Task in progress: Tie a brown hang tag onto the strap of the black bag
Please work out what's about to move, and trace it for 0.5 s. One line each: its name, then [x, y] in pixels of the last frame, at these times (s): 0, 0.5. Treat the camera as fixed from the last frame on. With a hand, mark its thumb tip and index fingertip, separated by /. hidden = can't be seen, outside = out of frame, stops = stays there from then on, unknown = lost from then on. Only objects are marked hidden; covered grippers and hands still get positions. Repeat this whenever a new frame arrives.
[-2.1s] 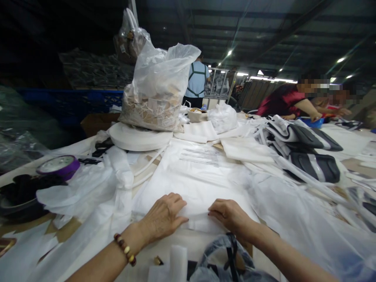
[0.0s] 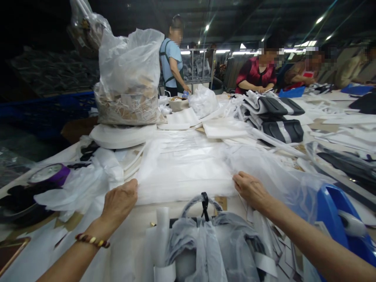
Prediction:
left hand: [135, 188]/[136, 194] [146, 184]/[143, 180]
right hand: [238, 183]/[238, 187] [242, 182]/[246, 179]

